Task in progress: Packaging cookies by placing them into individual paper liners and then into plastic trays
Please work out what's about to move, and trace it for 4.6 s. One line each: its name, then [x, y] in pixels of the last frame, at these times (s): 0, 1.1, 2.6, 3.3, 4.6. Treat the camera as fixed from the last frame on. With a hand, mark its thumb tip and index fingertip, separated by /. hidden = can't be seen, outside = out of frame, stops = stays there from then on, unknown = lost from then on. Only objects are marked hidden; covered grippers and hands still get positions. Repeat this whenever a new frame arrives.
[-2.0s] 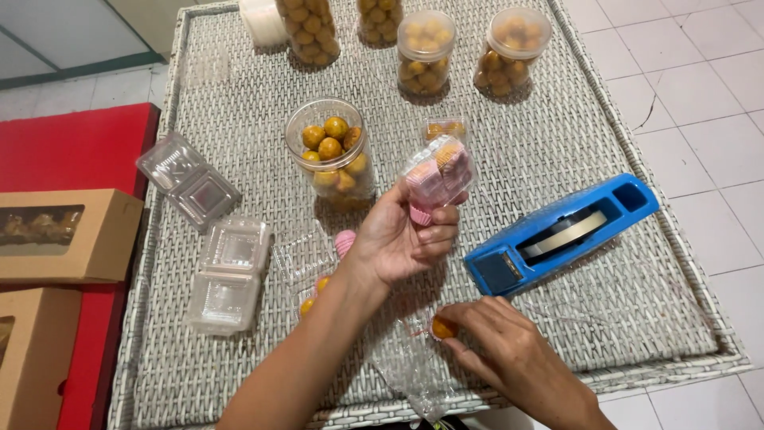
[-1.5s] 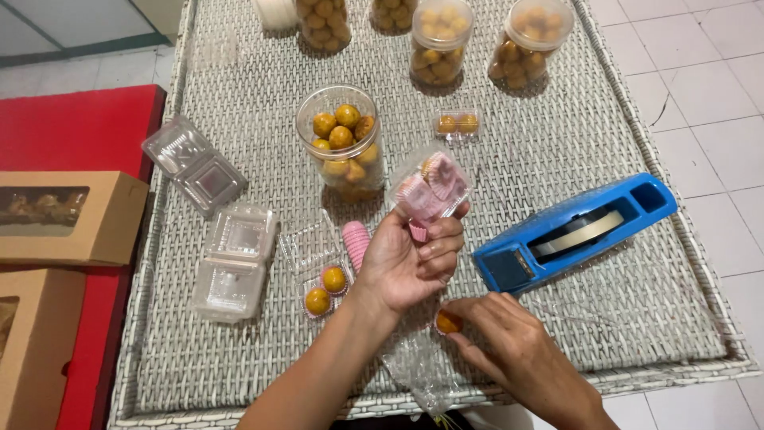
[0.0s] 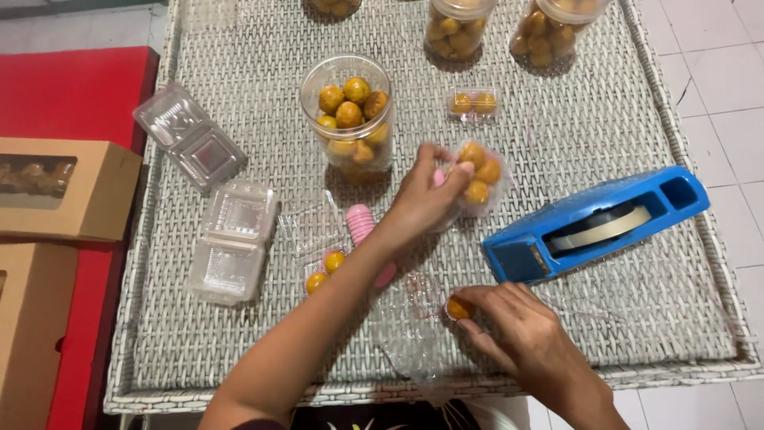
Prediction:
closed clear tray of four cookies: [476, 177] [486, 147] [456, 158] stops
browned cookie in a pink liner: [460, 307] [447, 313] [315, 252] [299, 265] [318, 264]
left hand: [467, 165]/[455, 162] [476, 155]/[475, 139] [326, 295]/[312, 277] [338, 306]/[308, 285] [339, 303]/[302, 269]
right hand: [462, 325]/[458, 300] [450, 333]/[445, 305] [315, 269]/[302, 239] [289, 279]/[279, 257] [326, 282]/[298, 252]

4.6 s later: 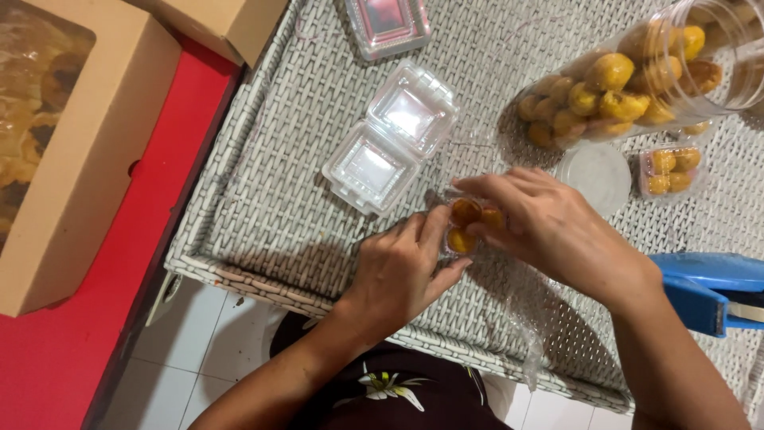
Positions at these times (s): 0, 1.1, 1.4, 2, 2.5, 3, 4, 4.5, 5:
left hand: [466, 261]/[445, 209] [453, 266]/[465, 198] [454, 267]/[464, 199] [457, 264]/[457, 197] [463, 264]/[456, 197] [459, 267]/[468, 206] [469, 265]/[460, 200] [483, 282]/[479, 214] [485, 273]/[478, 200]
right hand: [478, 239]/[462, 191] [482, 257]/[486, 257] [483, 259]/[478, 250] [491, 248]/[486, 255] [490, 250]/[477, 249] [490, 255]/[477, 249] [527, 233]/[533, 211] [507, 255]/[516, 216] [487, 249]/[496, 217]

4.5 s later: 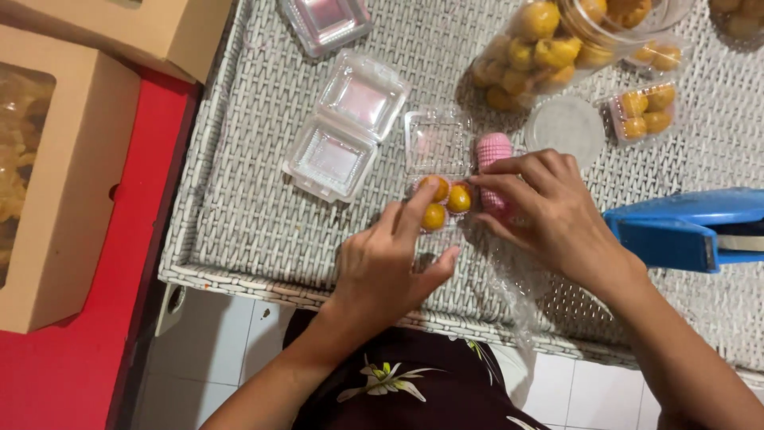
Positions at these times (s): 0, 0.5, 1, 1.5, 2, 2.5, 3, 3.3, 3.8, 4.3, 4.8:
small stack of pink paper liners: hidden hidden hidden hidden [416, 242] [395, 239] [380, 232] [387, 234] [422, 230] [396, 232] [380, 229]
round golden cookie: hidden hidden hidden hidden hidden hidden hidden hidden [448, 224] [521, 201] [452, 204]
left hand: [453, 249]/[433, 182] [460, 242]/[437, 170] [456, 242]/[437, 172] [458, 241]/[426, 164] [421, 258]/[421, 230] [385, 225]/[398, 222] [362, 217]/[389, 213] [368, 216]/[409, 202] [404, 219]/[428, 185] [388, 224]/[406, 207] [363, 228]/[388, 203]
right hand: [475, 220]/[473, 178] [457, 217]/[457, 183] [451, 213]/[462, 184] [464, 202]/[456, 171] [639, 42]/[668, 13] [569, 17]/outside [604, 8]/[622, 9] [604, 4]/[634, 6] [435, 259]/[452, 187] [513, 233]/[529, 164] [449, 218]/[455, 185]

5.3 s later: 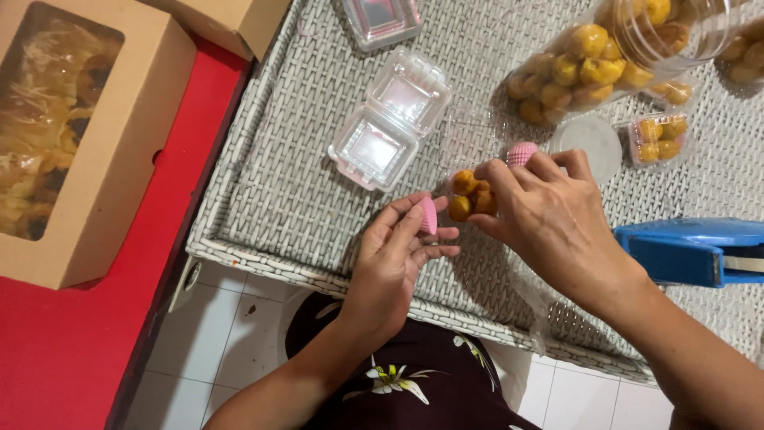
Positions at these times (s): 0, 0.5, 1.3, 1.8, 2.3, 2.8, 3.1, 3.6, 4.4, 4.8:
small stack of pink paper liners: [427, 216] [444, 212] [459, 209] [471, 215] [470, 208] [467, 211] [415, 193] [347, 179] [352, 190] [352, 190]
single pink paper liner: hidden hidden hidden hidden hidden hidden [483, 190] [529, 163] [482, 227] [462, 221]
left hand: [418, 211]/[432, 200] [433, 208]/[446, 200] [445, 206]/[457, 203] [454, 202]/[473, 206] [454, 193]/[474, 191] [453, 199]/[465, 210] [403, 188]/[416, 178] [355, 189]/[346, 164] [458, 237]/[475, 197] [453, 217]/[470, 197]
right hand: [471, 220]/[490, 182] [655, 42]/[709, 34] [474, 232]/[473, 218] [479, 234]/[470, 222] [479, 226]/[467, 215] [473, 222]/[475, 220] [505, 200]/[502, 203] [543, 179]/[551, 189] [494, 249]/[499, 239] [639, 91]/[656, 91]

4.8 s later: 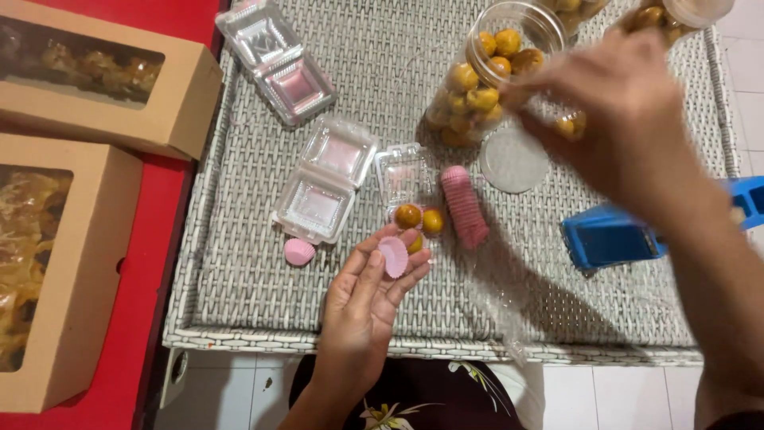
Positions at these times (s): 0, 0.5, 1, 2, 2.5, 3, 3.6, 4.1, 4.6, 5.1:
single pink paper liner: [393, 256] [402, 241] [407, 226] [424, 231] [428, 237] [429, 244] [458, 255] [444, 239] [449, 234] [452, 235]
round golden cookie: hidden hidden hidden [426, 226] [430, 232] [430, 242] [461, 253] [446, 237] [451, 233] [453, 233]
left hand: [379, 255]/[397, 231] [389, 238]/[408, 216] [393, 223]/[413, 206] [409, 231]/[429, 206] [412, 235]/[433, 210] [412, 244]/[436, 214] [426, 279]/[444, 265] [415, 229]/[426, 215] [418, 222]/[428, 203] [416, 225]/[428, 208]
right hand: [504, 111]/[516, 109] [490, 60]/[535, 58] [489, 63]/[526, 52] [428, 246]/[425, 214] [440, 251]/[429, 214] [438, 279]/[426, 214] [466, 275]/[460, 240] [450, 239]/[454, 227] [455, 237]/[455, 221] [456, 240]/[457, 220]

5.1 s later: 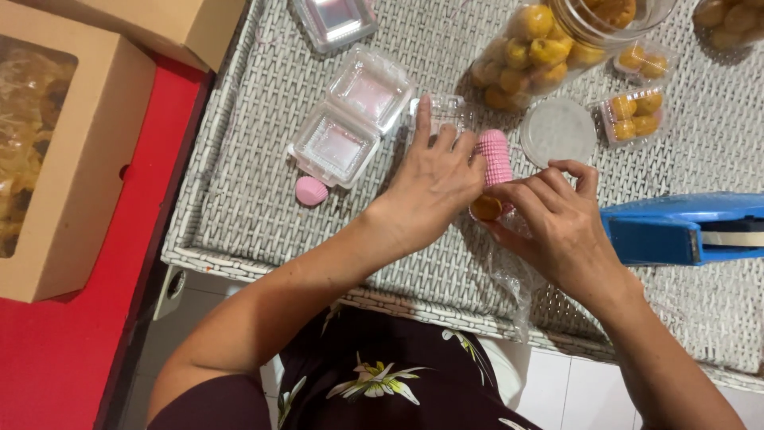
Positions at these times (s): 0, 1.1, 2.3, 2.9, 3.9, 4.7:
single pink paper liner: [483, 209] [486, 208] [460, 197] [454, 200] [457, 203] hidden
round golden cookie: [485, 208] [488, 207] [461, 196] [453, 197] [457, 201] hidden
left hand: [443, 193]/[459, 177] [449, 202]/[454, 191] [464, 177]/[453, 168] [462, 175]/[461, 154] [469, 184]/[477, 148] [471, 181]/[492, 146]
right hand: [485, 215]/[493, 194] [489, 212]/[498, 193] [465, 200]/[472, 187] [459, 211]/[462, 187] [489, 196]/[493, 178] [484, 184]/[485, 163]

